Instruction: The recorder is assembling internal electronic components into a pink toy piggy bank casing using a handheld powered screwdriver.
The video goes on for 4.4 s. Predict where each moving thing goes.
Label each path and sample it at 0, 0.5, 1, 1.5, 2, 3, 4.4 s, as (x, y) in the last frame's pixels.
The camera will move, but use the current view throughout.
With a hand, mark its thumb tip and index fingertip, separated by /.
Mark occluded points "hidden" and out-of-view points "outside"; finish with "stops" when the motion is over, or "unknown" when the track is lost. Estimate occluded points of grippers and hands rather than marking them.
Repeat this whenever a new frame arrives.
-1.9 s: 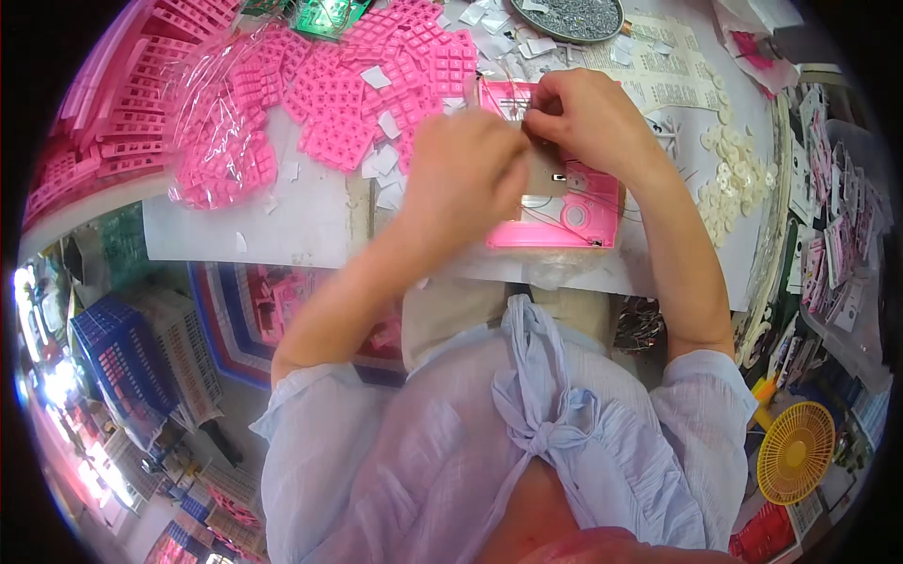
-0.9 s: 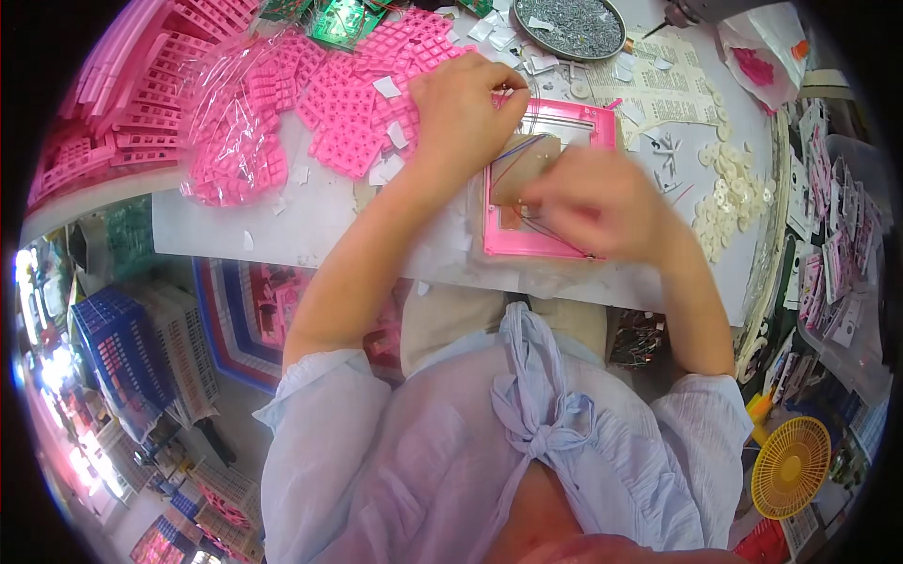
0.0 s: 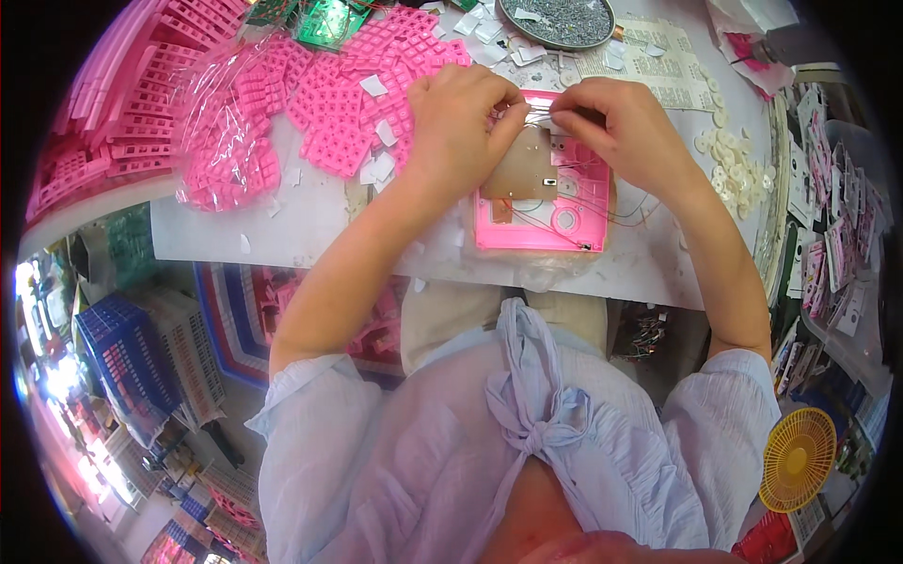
left hand: (522, 113)/(515, 107) (549, 141)/(545, 134) (550, 136)/(546, 124) (543, 126)/(539, 108) (549, 130)/(542, 117) (495, 86)/(484, 76) (507, 147)/(510, 138)
right hand: (567, 125)/(570, 123) (571, 192)/(577, 183) (578, 173)/(580, 161) (573, 145)/(575, 134) (589, 168)/(570, 157) (575, 155)/(566, 129) outside

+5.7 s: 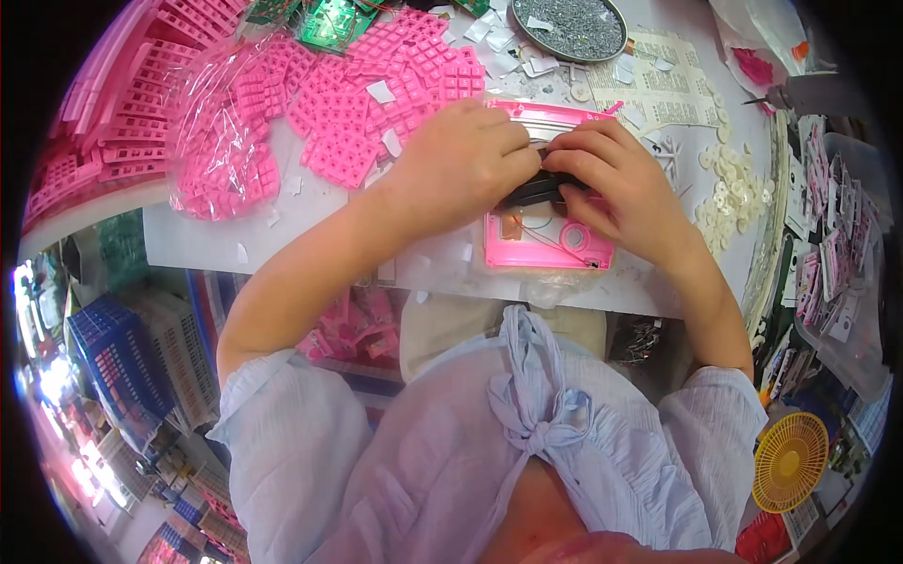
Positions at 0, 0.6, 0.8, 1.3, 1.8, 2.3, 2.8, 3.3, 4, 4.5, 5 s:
black plastic mechanism: (539, 185) (538, 185) (533, 185) (533, 186) (537, 184) (548, 175) (553, 170) (525, 172) (526, 175) (554, 119) (561, 121)
grey powered screwdriver: (815, 90) (815, 90) (815, 90) (815, 90) (815, 90) (815, 90) (719, 21) (727, 164) (710, 117) hidden (794, 67)
left hand: (517, 176)/(526, 164) (518, 173)/(523, 161) (526, 169)/(519, 157) (528, 163)/(519, 162) (528, 165)/(520, 160) (526, 165)/(509, 144) (522, 211)/(521, 164) (532, 215)/(533, 161) (526, 200)/(528, 155) (535, 183)/(527, 119) (541, 142)/(538, 113)
right hand: (572, 190)/(555, 162) (563, 190)/(550, 162) (564, 191)/(548, 164) (573, 209)/(557, 166) (571, 210)/(558, 172) (756, 125)/(768, 96) unknown

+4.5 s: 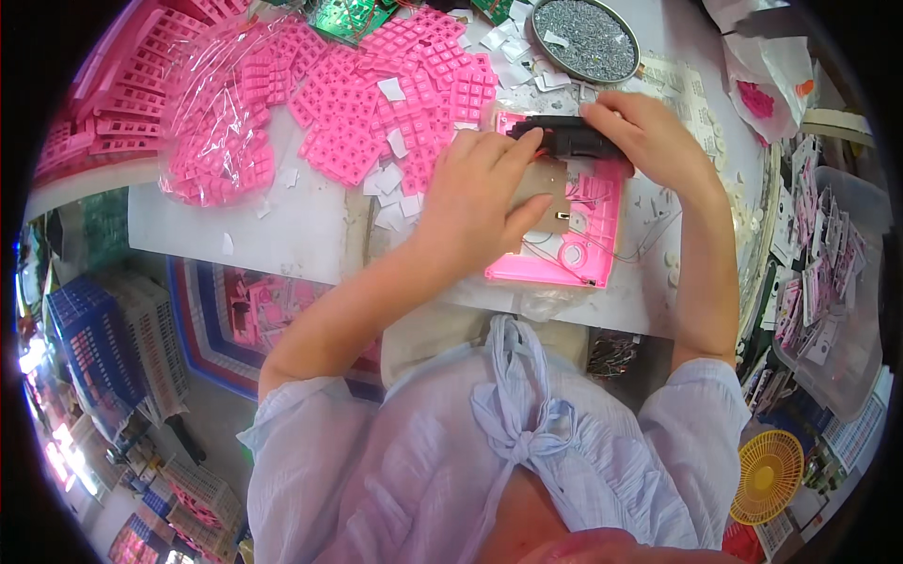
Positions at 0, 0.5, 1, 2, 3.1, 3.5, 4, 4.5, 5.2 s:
pink casing with circuit board: (559, 206) (559, 206) (559, 206) (559, 206) (340, 283) (336, 336) hidden hidden hidden
black plastic mechanism: (570, 138) (577, 141) (590, 139) (590, 139) (269, 244) hidden hidden hidden hidden
grey powered screwdriver: (779, 21) (799, 109) (798, 190) (806, 175) (820, 92) stops
round pink knob: hidden hidden hidden hidden hidden (734, 99) (567, 209) stops
left hand: (535, 197)/(534, 133) (546, 157)/(545, 128) (601, 56)/(588, 47) (584, 174)/(585, 166) (275, 267)/(269, 197) (305, 326)/(296, 286) (545, 276)/(573, 244) (486, 543)/(562, 508) (537, 553)/(562, 540)
right hand: (585, 112)/(594, 119) (580, 168)/(579, 130) (855, 224)/(838, 154) (758, 153)/(750, 83) (747, 104)/(746, 94) (745, 112)/(750, 110) (584, 203)/(584, 192) (666, 224)/(666, 210) (644, 262)/(644, 254)

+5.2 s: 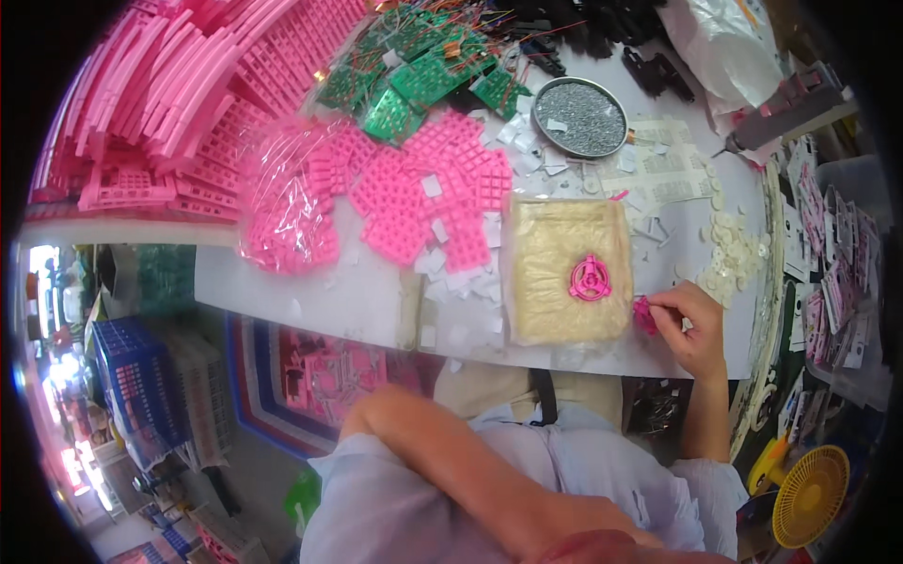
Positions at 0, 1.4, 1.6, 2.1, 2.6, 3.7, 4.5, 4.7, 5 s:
round pink knob: (646, 314) (674, 256) stops
pink casing panel: hidden hidden hidden hidden hidden (639, 279) (541, 236) (543, 260) (568, 265)
printed cartoon faceplate card: hidden hidden hidden hidden hidden hidden (809, 260) (628, 272) (573, 256)
left hand: outside/(587, 563) (568, 342)/(576, 296) (557, 324)/(569, 286) (320, 173)/(313, 172) (368, 196)/(350, 180) (560, 303)/(567, 219) (514, 264)/(488, 203) (531, 263)/(528, 232) (515, 261)/(514, 246)
right hand: (657, 311)/(655, 304) (603, 280)/(597, 260) (606, 279)/(598, 260) (612, 273)/(608, 249) (642, 277)/(642, 264) (646, 323)/(630, 249) (817, 281)/(816, 271) (680, 298)/(693, 256) (599, 284)/(614, 222)

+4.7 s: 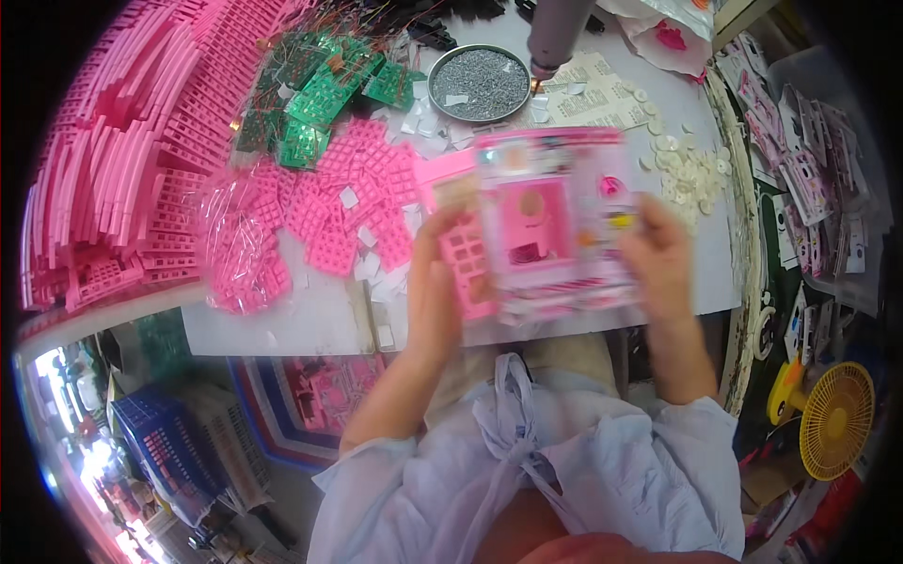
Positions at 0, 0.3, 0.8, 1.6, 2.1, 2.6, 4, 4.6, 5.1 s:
pink casing panel: (463, 237) (484, 236) (468, 227) (455, 228) (447, 246) (438, 233) (499, 237) (499, 232) (500, 230)
printed cartoon faceplate card: (556, 226) (486, 226) (452, 241) (444, 252) (441, 266) (444, 253) hidden hidden hidden
left hand: (447, 244)/(443, 213) (428, 247)/(426, 233) (462, 279)/(383, 218) (468, 288)/(389, 226) (460, 300)/(385, 236) (361, 227)/(382, 220) (438, 283)/(464, 253) (508, 308)/(516, 261) (507, 301)/(516, 263)
right hand: (621, 239)/(626, 189) (516, 247)/(527, 178) (494, 280)/(504, 197) (489, 297)/(482, 206) (480, 294)/(473, 211) (511, 300)/(492, 242) (543, 231)/(522, 187) (638, 180)/(641, 170) (650, 197)/(648, 185)

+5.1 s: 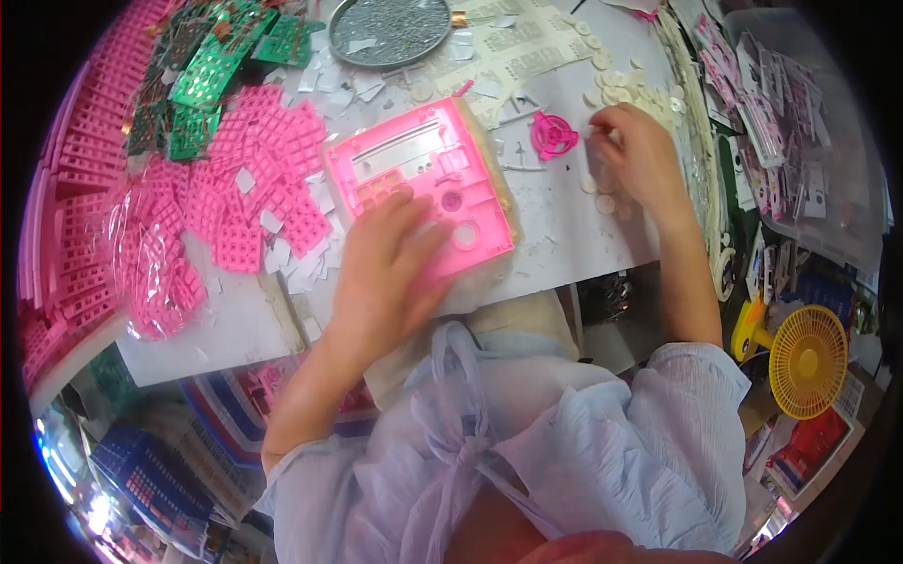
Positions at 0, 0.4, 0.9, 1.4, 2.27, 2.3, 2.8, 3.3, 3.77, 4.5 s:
grey powered screwdriver: hidden hidden hidden hidden (636, 62) (629, 104) (669, 204) (595, 156) (641, 22) hidden
pink casing panel: (420, 190) (415, 189) (415, 197) (418, 202) (423, 205) (423, 205) (423, 205) (406, 185) (396, 210) (396, 210)
small white plastic disc: hidden (483, 202) (468, 200) (453, 199) (448, 202) (448, 202) (448, 202) (448, 202) (448, 202) hidden
pink keypad button sheet: hidden hidden hidden hidden hidden hidden hidden hidden (266, 150) (409, 230)
left hand: (440, 272)/(444, 227) (449, 247)/(449, 224) (434, 250)/(436, 213) (402, 55)/(392, 50) (437, 145)/(434, 132) (442, 169)/(440, 155) (458, 236)/(452, 221) (450, 234)/(446, 225) (302, 142)/(282, 124) (352, 292)/(325, 253)
right hand: (596, 137)/(593, 124) (497, 215)/(491, 199) (464, 186)/(458, 173) (470, 163)/(472, 135) (612, 74)/(524, 12) (617, 113)/(532, 36) (556, 248)/(523, 149) (440, 195)/(450, 177) (562, 52)/outside (404, 225)/(396, 210)

